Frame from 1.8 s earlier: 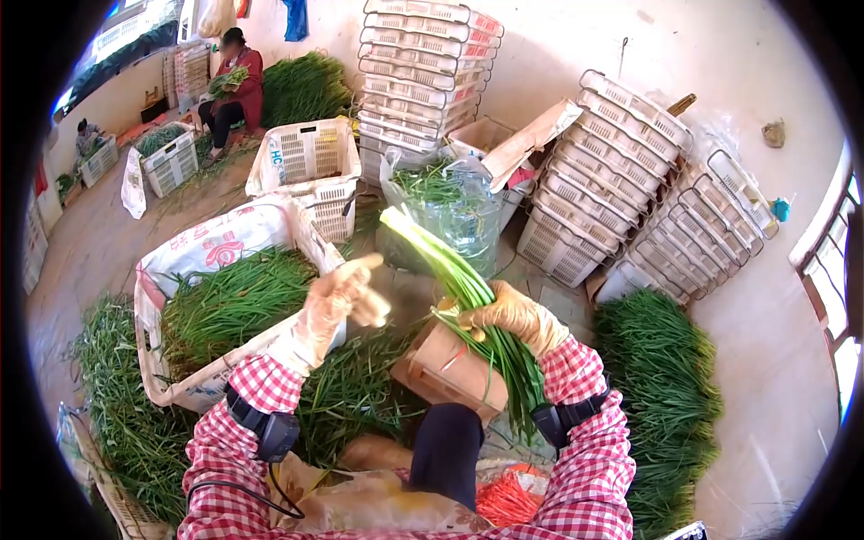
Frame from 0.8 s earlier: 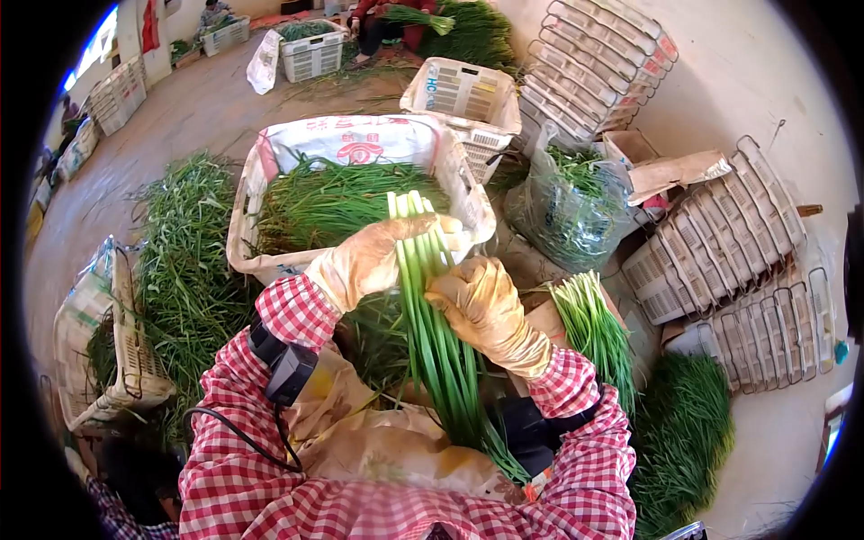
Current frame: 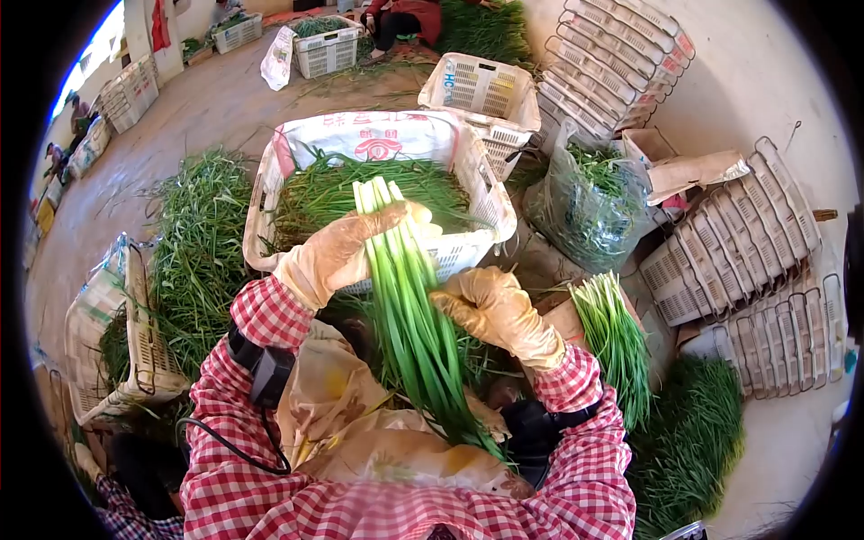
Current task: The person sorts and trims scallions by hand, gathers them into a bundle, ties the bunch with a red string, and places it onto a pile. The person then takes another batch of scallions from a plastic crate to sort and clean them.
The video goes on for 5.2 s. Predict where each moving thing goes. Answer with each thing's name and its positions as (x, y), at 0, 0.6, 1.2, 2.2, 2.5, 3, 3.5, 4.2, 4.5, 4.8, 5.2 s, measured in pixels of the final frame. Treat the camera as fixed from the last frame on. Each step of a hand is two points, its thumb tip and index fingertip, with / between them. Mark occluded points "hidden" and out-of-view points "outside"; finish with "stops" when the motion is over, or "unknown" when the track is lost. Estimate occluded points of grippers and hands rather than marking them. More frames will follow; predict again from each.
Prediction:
handful of green scallions: (410, 304) (409, 309) (441, 335) (436, 349) (436, 319) (444, 326) (431, 290) (425, 282) (419, 285) (399, 289) (350, 285)
left hand: (394, 208)/(424, 213) (412, 224)/(429, 223) (424, 277)/(444, 247) (426, 294)/(464, 265) (419, 227)/(432, 243) (455, 244)/(476, 244) (382, 177)/(396, 186) (382, 147)/(386, 155) (359, 149)/(368, 160) (322, 152)/(331, 162) (239, 153)/(251, 160)
right hand: (435, 309)/(451, 303) (543, 315)/(536, 306) (463, 330)/(438, 346) (448, 349)/(421, 363) (488, 310)/(471, 290) (464, 299)/(430, 320) (538, 276)/(520, 275) (476, 341)/(474, 299) (471, 308)/(463, 291) (472, 319)/(465, 310) (481, 336)/(483, 329)

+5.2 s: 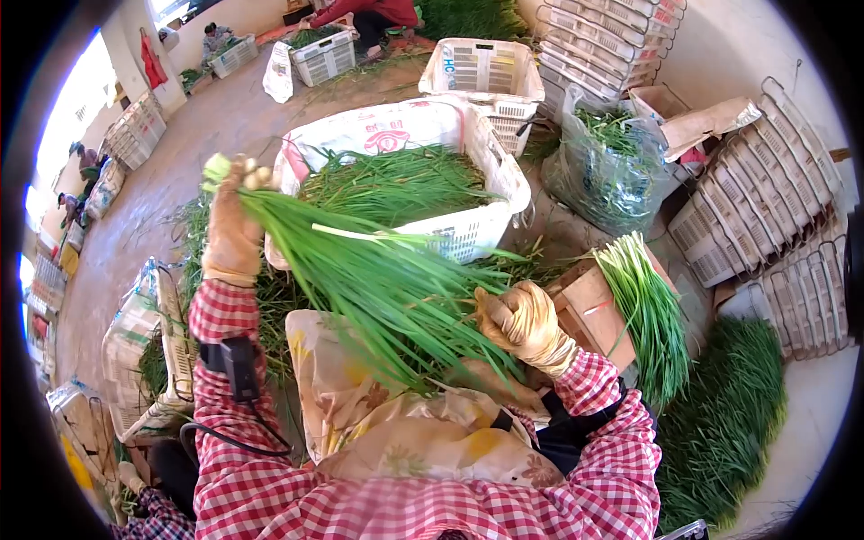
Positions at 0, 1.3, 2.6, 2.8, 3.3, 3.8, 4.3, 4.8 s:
handful of green scallions: (348, 263) (455, 198) (651, 294) (651, 296) (656, 294) hidden hidden hidden
red string: (595, 308) (595, 308) (595, 308) (595, 308) (595, 308) (595, 308) (643, 276) (646, 268)
left hand: (236, 161)/(248, 166) (470, 152)/(474, 142) (732, 354)/(743, 337) (730, 339)/(742, 320) (649, 295)/(658, 291) (656, 279)/(658, 265) (651, 285)/(640, 279) (646, 279)/(641, 275)
right hand: (488, 303)/(485, 294) (485, 263)/(518, 175) (637, 287)/(666, 271) (634, 288)/(662, 275) (635, 289)/(663, 277) (636, 290)/(659, 282) (657, 263)/(662, 269) (645, 260)/(644, 261)

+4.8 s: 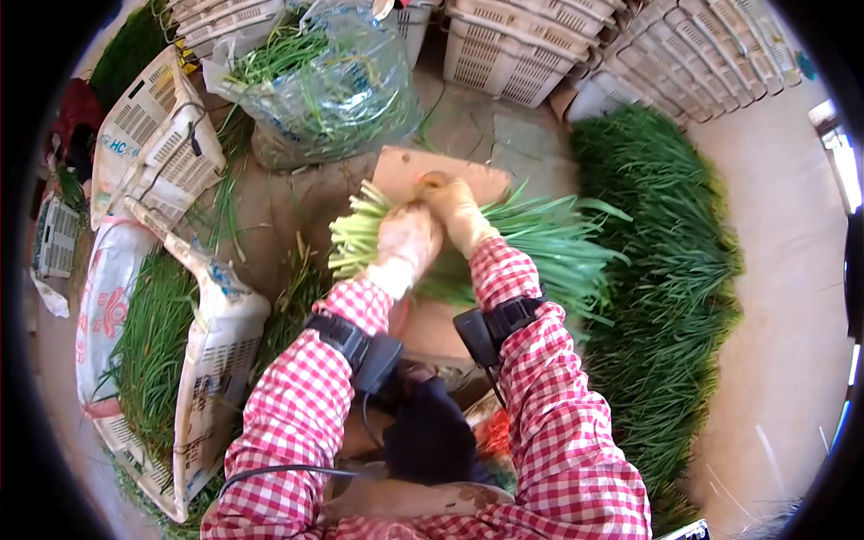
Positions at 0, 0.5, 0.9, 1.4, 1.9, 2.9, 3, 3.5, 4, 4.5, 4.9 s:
large bundle of green scallions: (473, 246) (451, 250) (451, 250) (451, 250) (451, 250) (451, 250) (451, 250) (451, 250) (451, 250) (451, 250) (466, 254)
red string: (429, 182) (422, 184) (425, 181) (397, 325) (396, 326) (396, 327) (396, 326) (395, 325) (394, 328) (397, 313) (405, 240)
left hand: (433, 215)/(423, 213) (386, 312)/(418, 306) (397, 315)/(411, 312) (384, 268)/(378, 269) (384, 259)/(383, 241) (382, 255)/(381, 249) (380, 260)/(377, 259) (315, 368)/(322, 358) (385, 328)/(405, 328) (403, 333)/(406, 323) (425, 252)/(426, 257)
right hand: (414, 186)/(414, 185) (418, 184)/(418, 189) (422, 182)/(421, 185) (417, 193)/(418, 193) (415, 194)/(417, 193) (414, 194)/(417, 194) (415, 193)/(418, 193) (415, 193)/(418, 193) (421, 189)/(423, 190) (418, 191)/(419, 191) (407, 215)/(411, 211)

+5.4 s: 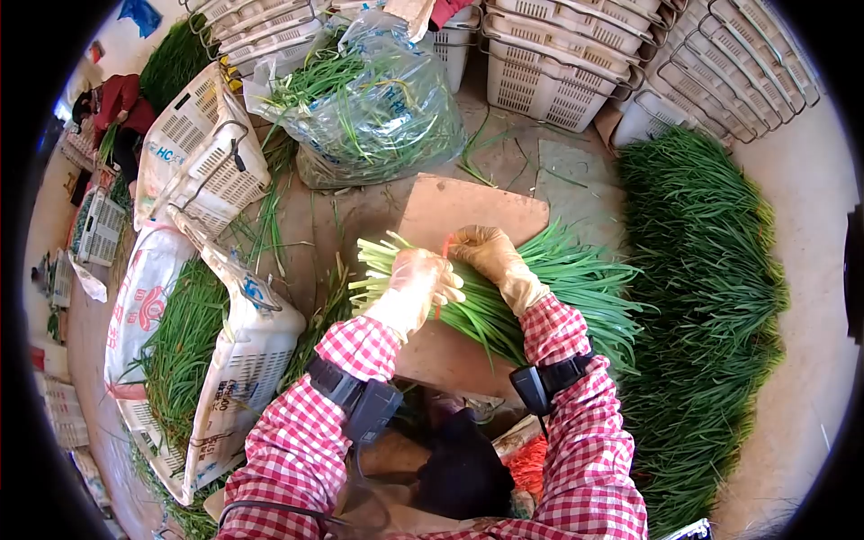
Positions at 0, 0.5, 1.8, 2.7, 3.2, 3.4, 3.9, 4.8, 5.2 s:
large bundle of green scallions: (493, 290) (493, 293) (511, 307) (511, 299) (502, 287) (493, 290) (570, 208) (559, 220) (467, 282)
red string: (444, 263) (443, 258) (465, 328) (447, 263) (437, 301) (436, 306) (423, 271) (454, 295) (431, 294)
left hand: (444, 259)/(451, 269) (443, 258)/(449, 270) (423, 365)/(402, 299) (453, 271)/(432, 284) (444, 254)/(428, 273) (440, 266)/(428, 288) (416, 214)/(444, 195) (428, 231)/(455, 241) (428, 243)/(429, 228)
right hand: (449, 249)/(447, 245) (452, 259)/(446, 256) (489, 316)/(488, 310) (497, 268)/(512, 243) (445, 342)/(434, 344) (428, 335)/(434, 318) (435, 318)/(446, 274) (436, 312)/(438, 276) (411, 344)/(410, 352)

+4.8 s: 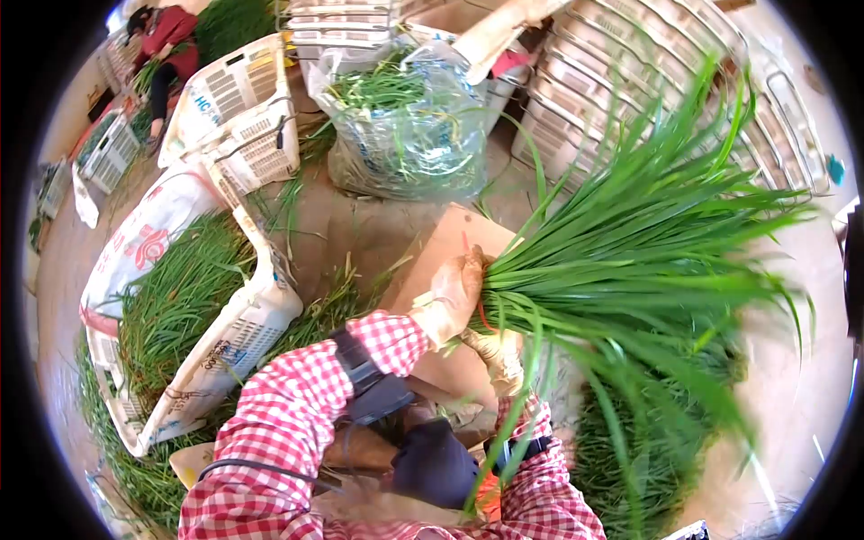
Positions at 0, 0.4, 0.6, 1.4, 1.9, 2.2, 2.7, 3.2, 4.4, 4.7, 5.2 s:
large bundle of green scallions: (574, 263) (484, 299) (491, 299) (496, 309) (495, 314) (512, 289) (375, 265) (290, 311) (337, 341) (330, 370) (322, 350)
red string: (482, 304) (454, 303) (454, 307) (459, 330) (463, 337) (475, 314) (367, 431) (303, 491) (358, 526) (345, 527) (345, 489)
left hand: (475, 250)/(487, 263) (462, 261)/(460, 250) (460, 258)/(467, 241) (438, 339)/(435, 291) (424, 362)/(421, 298) (462, 367)/(457, 298) (235, 370)/(324, 403) (264, 432)/(261, 392) (322, 481)/(315, 437) (280, 481)/(294, 443) (304, 377)/(349, 371)
right hand: (470, 312)/(472, 287) (433, 338)/(425, 347) (472, 293)/(469, 291) (455, 330)/(451, 334) (479, 395)/(473, 387) (492, 300)/(478, 291) (439, 480)/(302, 432) (281, 408)/(300, 352) (325, 448)/(385, 384) (348, 442)/(384, 392) outside/(350, 492)

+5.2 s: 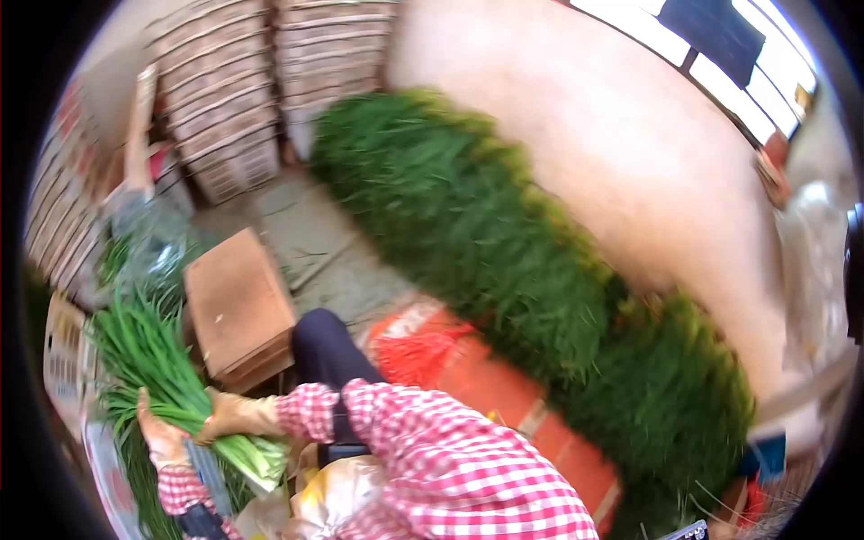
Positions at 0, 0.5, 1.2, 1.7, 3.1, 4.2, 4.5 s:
large bundle of green scallions: (175, 391) (288, 249) (389, 287) (557, 239) (504, 271) hidden hidden
red string: (209, 429) (285, 244) (421, 243) (591, 200) hidden hidden hidden
red string: hidden hidden hidden hidden (390, 324) (236, 260) (199, 285)
left hand: (143, 380)/(160, 364) (216, 324)/(198, 265) (434, 242)/(402, 216) (226, 290)/(222, 297) (365, 317)/(359, 331) (248, 302)/(250, 302) (211, 301)/(216, 299)
right hand: (201, 442)/(195, 417) (289, 254)/(278, 275) (428, 300)/(403, 273) (570, 231)/(565, 239) (415, 324)/(410, 331) (218, 281)/(213, 279) (190, 294)/(193, 300)

